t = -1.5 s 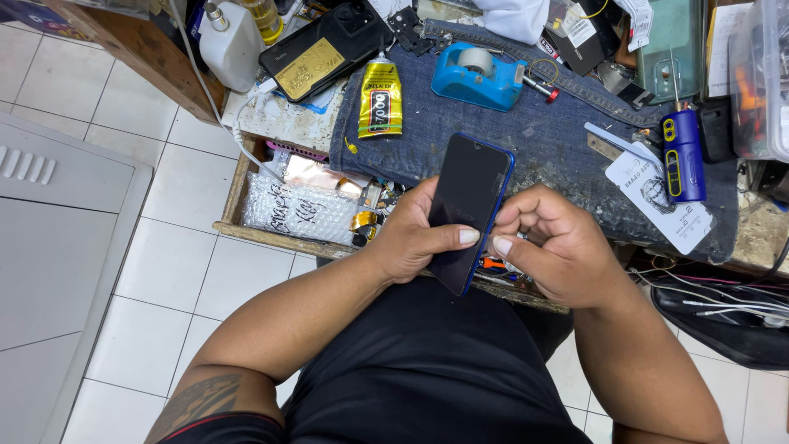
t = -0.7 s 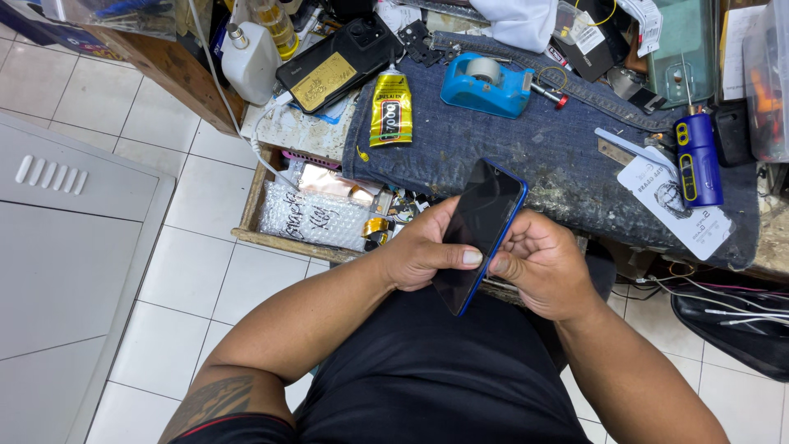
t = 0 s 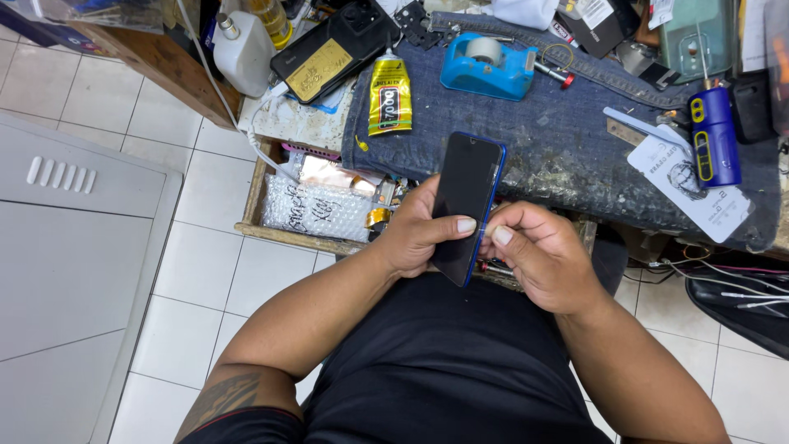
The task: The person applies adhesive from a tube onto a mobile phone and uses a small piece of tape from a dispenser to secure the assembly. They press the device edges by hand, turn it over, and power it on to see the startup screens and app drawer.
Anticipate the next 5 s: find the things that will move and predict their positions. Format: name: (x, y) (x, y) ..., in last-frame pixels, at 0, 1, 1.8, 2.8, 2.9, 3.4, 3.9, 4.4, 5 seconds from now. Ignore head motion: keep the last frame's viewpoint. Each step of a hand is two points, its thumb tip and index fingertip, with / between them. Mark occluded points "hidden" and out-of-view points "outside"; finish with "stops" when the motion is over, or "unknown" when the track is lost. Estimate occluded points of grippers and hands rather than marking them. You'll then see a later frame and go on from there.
blue Oppo smartphone: (467, 208) (477, 232) (479, 266) (467, 243) (466, 243) (473, 206) (515, 145) (523, 148) (523, 148)
left hand: (472, 224)/(478, 185) (485, 253)/(485, 206) (485, 295)/(489, 246) (479, 264)/(473, 215) (479, 264)/(471, 217) (445, 210)/(469, 184) (493, 177)/(503, 193) (493, 85)/(497, 0) (484, 84)/(521, 24)
right hand: (502, 232)/(490, 233) (507, 255)/(496, 249) (503, 293)/(495, 286) (496, 265)/(501, 258) (496, 264)/(501, 260) (503, 241)/(499, 215) (530, 199)/(550, 122) (537, 60)/(528, 34) (547, 54)/(538, 62)

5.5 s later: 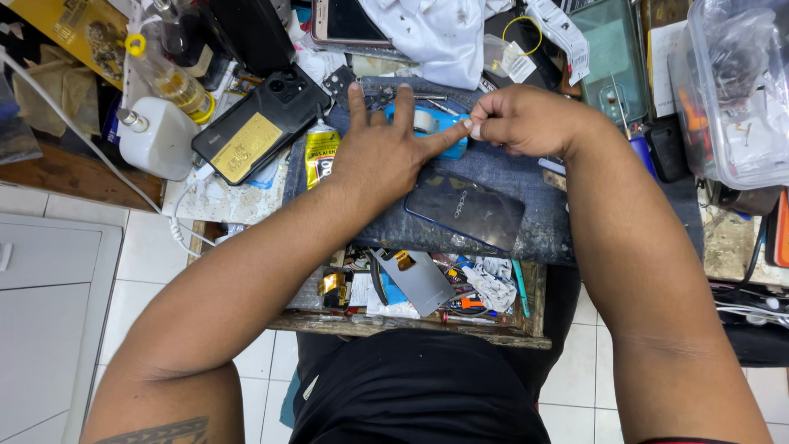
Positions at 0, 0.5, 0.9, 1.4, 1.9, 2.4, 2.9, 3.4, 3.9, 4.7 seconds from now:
blue Oppo smartphone: (464, 207) (464, 207) (441, 250) (453, 262) (448, 263) (440, 259) (424, 237) (415, 237) (391, 279) (449, 210)
left hand: (418, 149)/(471, 122) (419, 176)/(426, 123) (450, 273)/(453, 254) (441, 310)/(446, 255) (446, 323)/(443, 254) (449, 317)/(440, 259) (444, 293)/(428, 234) (427, 274)/(419, 231) (394, 327)/(393, 205) (403, 225)/(441, 237)
right hand: (475, 134)/(476, 136) (485, 254)/(500, 187) (446, 313)/(473, 248) (493, 345)/(482, 298) (474, 335)/(476, 321) (470, 327)/(474, 316) (470, 296)/(473, 288) (446, 291)/(435, 282) (442, 303)/(453, 284) (495, 235)/(506, 194)

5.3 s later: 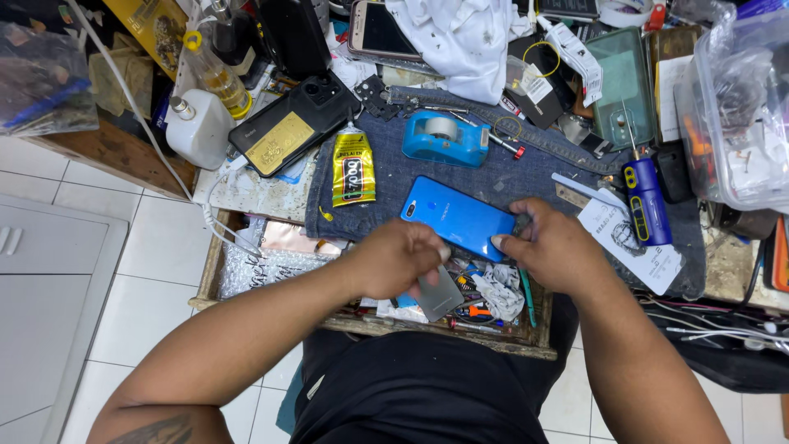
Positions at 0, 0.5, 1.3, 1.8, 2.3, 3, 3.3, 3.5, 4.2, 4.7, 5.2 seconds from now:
blue Oppo smartphone: (457, 218) (459, 217) (459, 217) (459, 217) (421, 250) (447, 259) (448, 260) (446, 262) (448, 267) (436, 261) (442, 222)
left hand: (445, 246)/(442, 247) (448, 162)/(450, 96) (439, 149)/(487, 129) (431, 173)/(437, 133) (431, 280)/(426, 246) (451, 317)/(436, 243) (459, 322)/(440, 249) (459, 318)/(442, 251) (449, 318)/(449, 254) (450, 307)/(430, 247) (426, 226)/(423, 207)
right hand: (500, 236)/(515, 209) (488, 141)/(483, 130) (488, 139)/(487, 144) (485, 248)/(497, 195) (460, 306)/(465, 273) (476, 329)/(473, 308) (475, 328)/(479, 314) (475, 329)/(479, 315) (474, 326)/(476, 310) (467, 321)/(466, 315) (468, 271)/(471, 278)

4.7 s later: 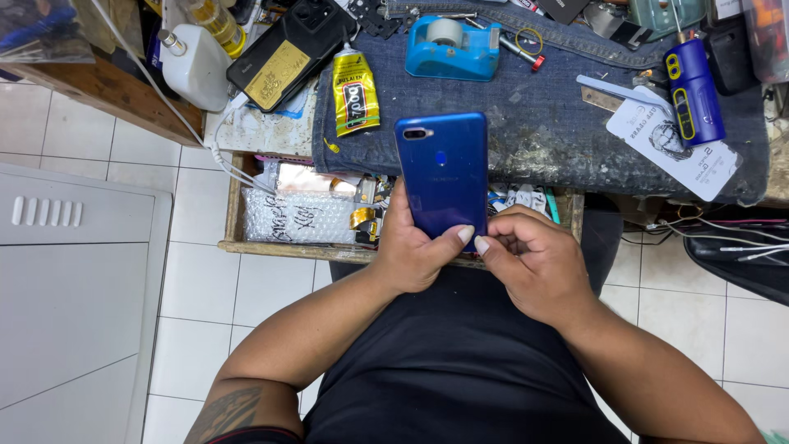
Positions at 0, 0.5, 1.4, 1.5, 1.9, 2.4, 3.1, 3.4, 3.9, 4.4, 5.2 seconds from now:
blue Oppo smartphone: (445, 181) (453, 142) (474, 132) (474, 132) (474, 132) (474, 132) (455, 126) (461, 156) (460, 183) (465, 188) (466, 188)
left hand: (463, 228)/(438, 166) (435, 147)/(432, 128) (446, 115)/(448, 54) (458, 86)/outside (464, 62)/outside (455, 66)/(505, 30) (433, 165)/(428, 152) (449, 176)/(438, 162) (441, 197)/(449, 165) (464, 220)/(449, 173) (468, 204)/(463, 169)
right hand: (481, 241)/(481, 236) (484, 193)/(488, 202) (517, 120)/(527, 110) (518, 71)/(524, 60) (499, 35)/(495, 27) (513, 44)/(516, 53) (472, 186)/(489, 112) (457, 217)/(479, 150) (517, 220)/(510, 187) (492, 224)/(502, 211) (491, 214)/(505, 204)

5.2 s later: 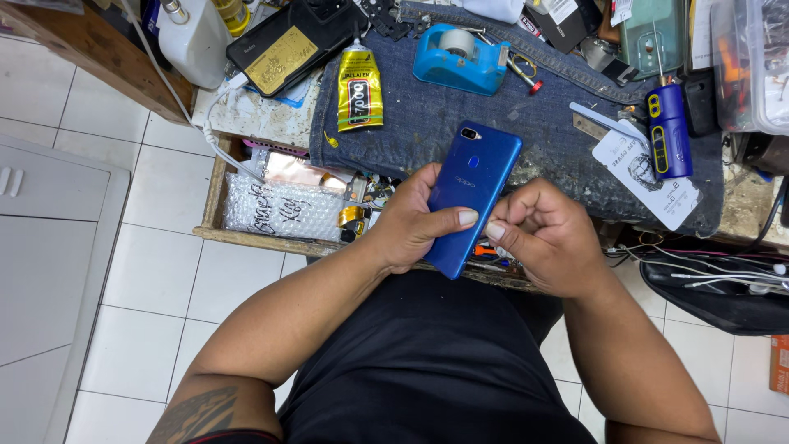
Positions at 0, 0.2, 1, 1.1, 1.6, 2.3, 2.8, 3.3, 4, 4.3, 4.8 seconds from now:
blue Oppo smartphone: (470, 199) (465, 191) (468, 152) (467, 145) (468, 137) (468, 137) (468, 137) (484, 147) (489, 162) (491, 164) (483, 173)
left hand: (472, 215)/(467, 180) (473, 210)/(461, 174) (463, 160)/(466, 128) (464, 155)/(475, 120) (473, 94)/(478, 50) (474, 75)/(515, 55) (477, 103)/(497, 71) (467, 188)/(497, 101) (479, 200)/(489, 104) (481, 210)/(488, 107) (478, 215)/(506, 116)
right hand: (494, 227)/(509, 218) (513, 215)/(518, 205) (519, 163)/(515, 164) (546, 104)/(543, 97) (503, 60)/(505, 46) (521, 70)/(517, 72) (551, 65)/(557, 66) (541, 174)/(548, 149) (527, 186)/(542, 175) (523, 186)/(537, 177) (516, 186)/(534, 164)

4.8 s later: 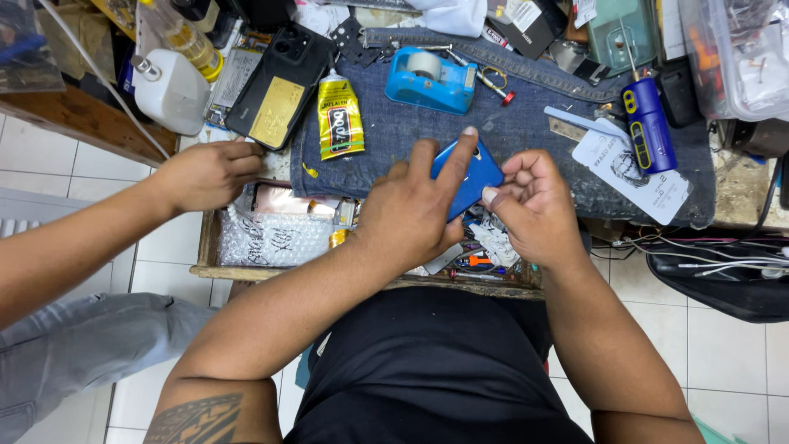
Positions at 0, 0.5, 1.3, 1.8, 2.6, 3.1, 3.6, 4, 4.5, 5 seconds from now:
blue Oppo smartphone: (452, 185) (434, 214) (434, 206) (440, 225) (474, 197) (479, 193) (483, 188) stops
left hand: (453, 226)/(464, 128) (427, 202)/(473, 162) (391, 165)/(431, 165) (412, 184)/(429, 185) (478, 227)/(451, 158) (443, 206)/(458, 169) (468, 203)/(467, 180) (469, 185)/(466, 183) (462, 158)/(454, 189) (461, 192)/(450, 149)
right hand: (490, 193)/(505, 169) (504, 181)/(504, 159) (480, 213)/(461, 202) (479, 215)/(429, 208) (526, 179)/(460, 168) (527, 177)/(459, 171) (529, 176)/(463, 165) stops

